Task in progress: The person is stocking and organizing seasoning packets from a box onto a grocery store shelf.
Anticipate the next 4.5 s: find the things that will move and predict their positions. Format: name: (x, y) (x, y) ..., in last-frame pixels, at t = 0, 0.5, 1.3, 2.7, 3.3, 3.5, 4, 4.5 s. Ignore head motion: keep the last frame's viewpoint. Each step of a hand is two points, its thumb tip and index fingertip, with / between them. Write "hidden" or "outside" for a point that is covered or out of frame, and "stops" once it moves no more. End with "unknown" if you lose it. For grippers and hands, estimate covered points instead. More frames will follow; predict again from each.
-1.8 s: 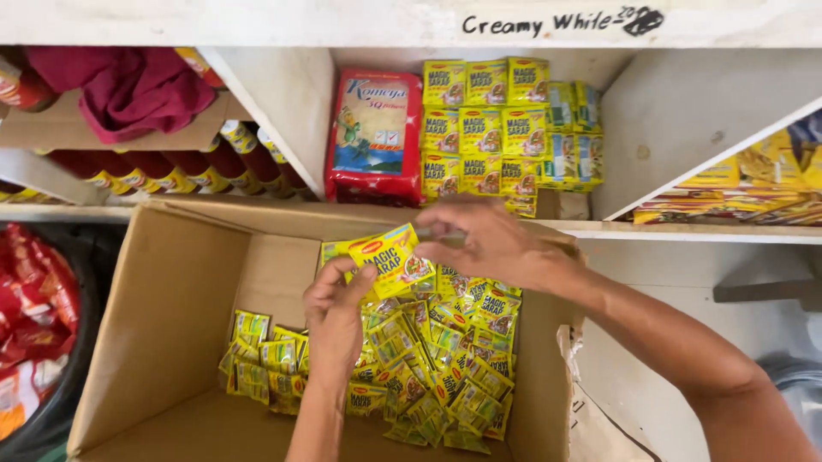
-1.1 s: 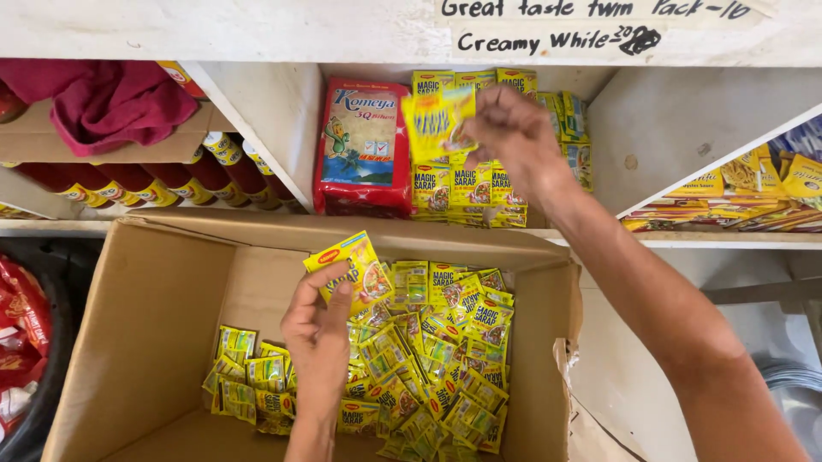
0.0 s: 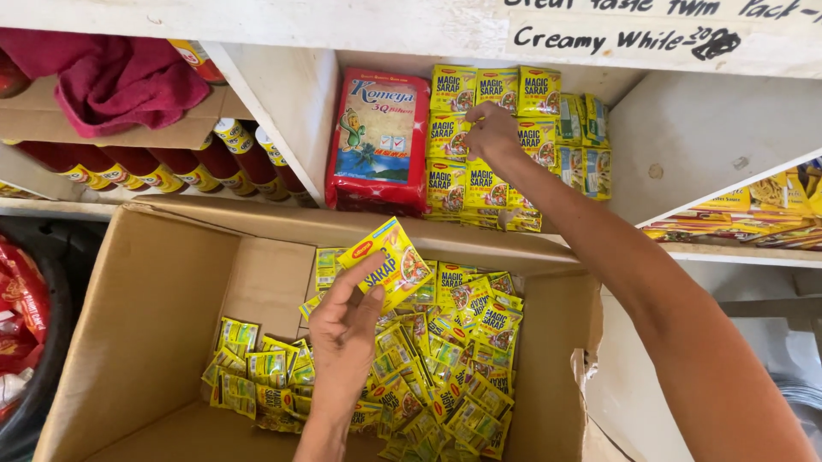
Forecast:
yellow Magic Sarap packet: (387, 264) (378, 265) (402, 265) (487, 152) (490, 112) (486, 116) (486, 114) (498, 98)
left hand: (382, 294)/(382, 260) (379, 293)/(373, 259) (393, 300)/(387, 271) (394, 308)/(393, 262) (444, 344)/(438, 270) (441, 338)/(438, 269) (440, 339)/(439, 277) (432, 323)/(430, 263)
right hand: (468, 140)/(469, 120) (456, 125)/(459, 107) (422, 266)/(418, 247) (509, 164)/(497, 141) (503, 106)/(520, 87) (499, 98)/(513, 82) (490, 121)/(498, 115) (498, 119)/(501, 97)

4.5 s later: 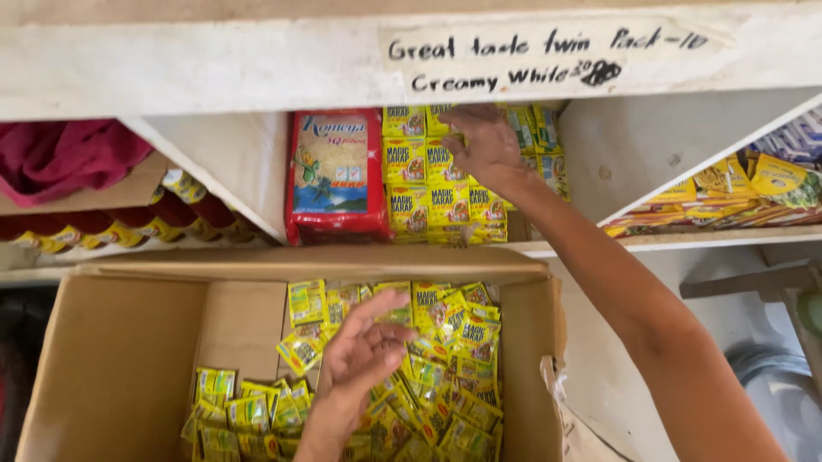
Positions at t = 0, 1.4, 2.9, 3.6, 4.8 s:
heap of loose yellow seasoning packets: (392, 379) (342, 405) (377, 410) (385, 387) (401, 401)
left hand: (397, 357)/(390, 294) (248, 353)/(189, 398) (352, 326)/(342, 318) (353, 377)/(323, 374) (328, 369)/(334, 345)
right hand: (445, 140)/(444, 118) (350, 360)/(341, 346) (361, 354)/(345, 332) (361, 351)/(351, 329) (369, 343)/(355, 319)

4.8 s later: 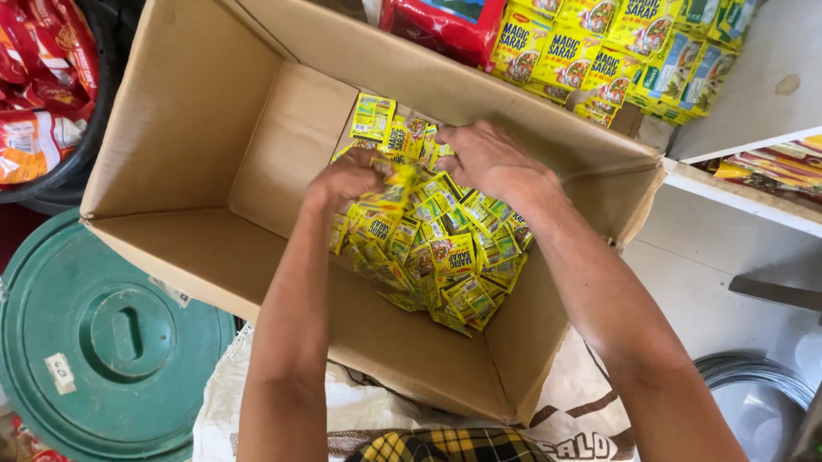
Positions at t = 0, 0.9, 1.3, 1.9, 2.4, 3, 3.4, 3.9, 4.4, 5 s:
yellow Magic Sarap packet: (392, 187) (419, 143) (422, 153) (420, 131) (418, 118) (438, 129) (428, 130) (428, 119) (421, 93) (425, 109)
left hand: (381, 190)/(392, 174) (406, 122)/(408, 119) (414, 154)/(417, 122) (398, 138)/(388, 80) (406, 129)/(388, 77) (424, 131)/(417, 103) (416, 127)/(404, 100) (414, 126)/(404, 102) (401, 122)/(401, 97) (399, 135)/(403, 106)
right hand: (443, 165)/(438, 140) (437, 143)/(443, 137) (436, 140)/(433, 99) (438, 141)/(442, 112) (442, 135)/(446, 123) (441, 133)/(441, 116) (436, 138)/(430, 123) (445, 122)/(449, 116) (441, 149)/(439, 105) (444, 147)/(443, 125)

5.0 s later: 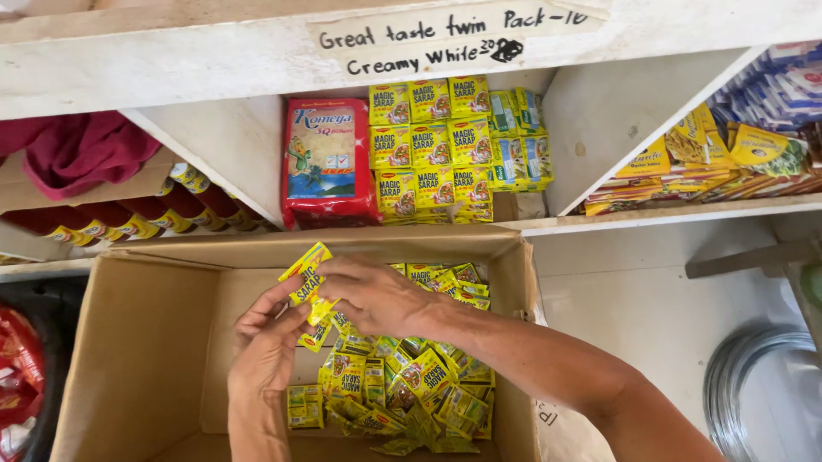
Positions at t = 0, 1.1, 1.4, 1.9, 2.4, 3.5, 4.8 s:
yellow Magic Sarap packet: (312, 282) (455, 137) (430, 141) stops
left hand: (304, 308)/(299, 282) (338, 313)/(334, 288) (338, 312)/(334, 289) (336, 313)/(334, 289) (294, 297)/(283, 272) (251, 303)/(226, 290) (290, 291)/(283, 278)
right hand: (336, 309)/(324, 296) (464, 143)/(465, 132) (439, 149)/(440, 141) (434, 166)/(433, 157) (442, 153)/(448, 144) (310, 407)/(304, 382) (361, 295)/(342, 257)

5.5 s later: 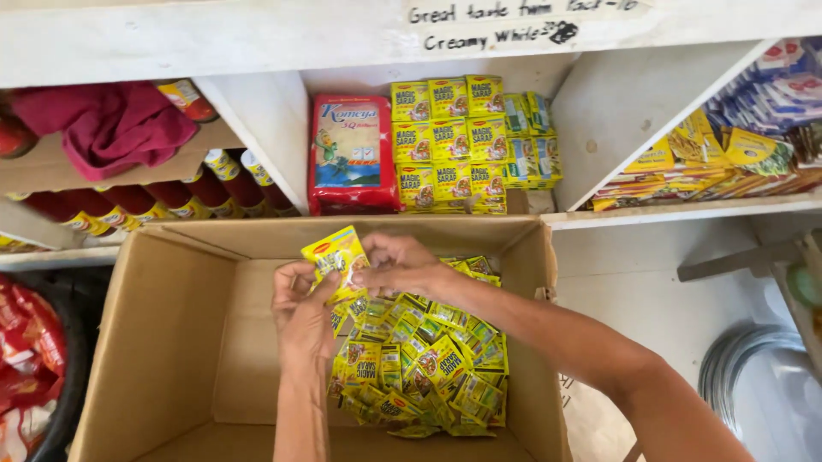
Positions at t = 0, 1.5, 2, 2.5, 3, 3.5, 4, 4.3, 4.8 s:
yellow Magic Sarap packet: (339, 263) (482, 187) (476, 185) (477, 176) stops
yellow Magic Sarap packet: hidden hidden hidden hidden hidden hidden (361, 311) (347, 288) (328, 256)
left hand: (336, 275)/(312, 266) (343, 284)/(337, 270) (345, 284)/(339, 267) (334, 280)/(326, 265) (317, 263)/(301, 247) (312, 264)/(295, 249) (318, 268)/(303, 253) (288, 261)/(295, 259) (333, 278)/(320, 263)
right hand: (355, 281)/(353, 262) (492, 192)/(493, 181) (485, 187)/(491, 177) (520, 174)/(523, 163) (385, 298)/(371, 288) (404, 328)/(371, 332) (378, 312)/(367, 305) (365, 276)/(346, 272) (344, 262)/(338, 237)

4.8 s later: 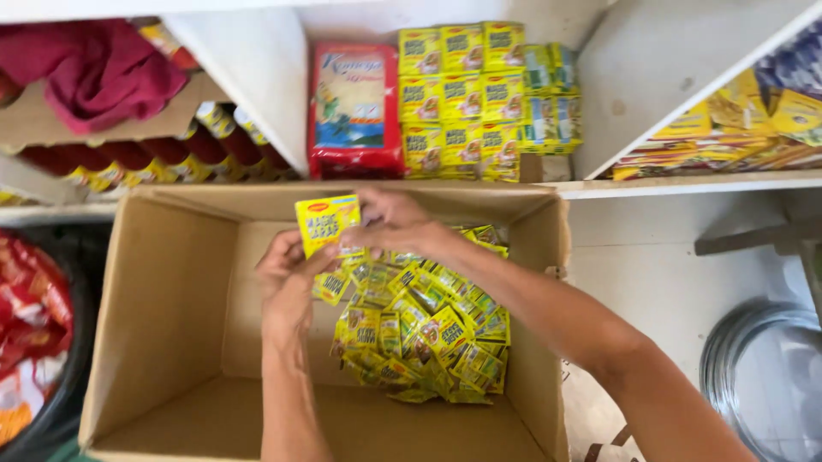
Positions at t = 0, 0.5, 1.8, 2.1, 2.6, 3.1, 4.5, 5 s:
yellow Magic Sarap packet: (330, 227) (320, 228) (448, 75) (441, 150) (423, 160) (423, 152) stops
left hand: (335, 251)/(322, 233) (303, 242)/(288, 234) (318, 249)/(282, 225) (325, 249)/(286, 224) (329, 247)/(294, 220) (334, 249)/(298, 222) (334, 251)/(299, 223) (327, 248)/(293, 221)
right hand: (346, 235)/(341, 207) (344, 228)/(341, 208) (462, 84)/(464, 78) (458, 148)/(464, 149) (442, 158)/(446, 152) (440, 153)/(445, 149) (440, 152)/(440, 154) (452, 150)/(453, 156)

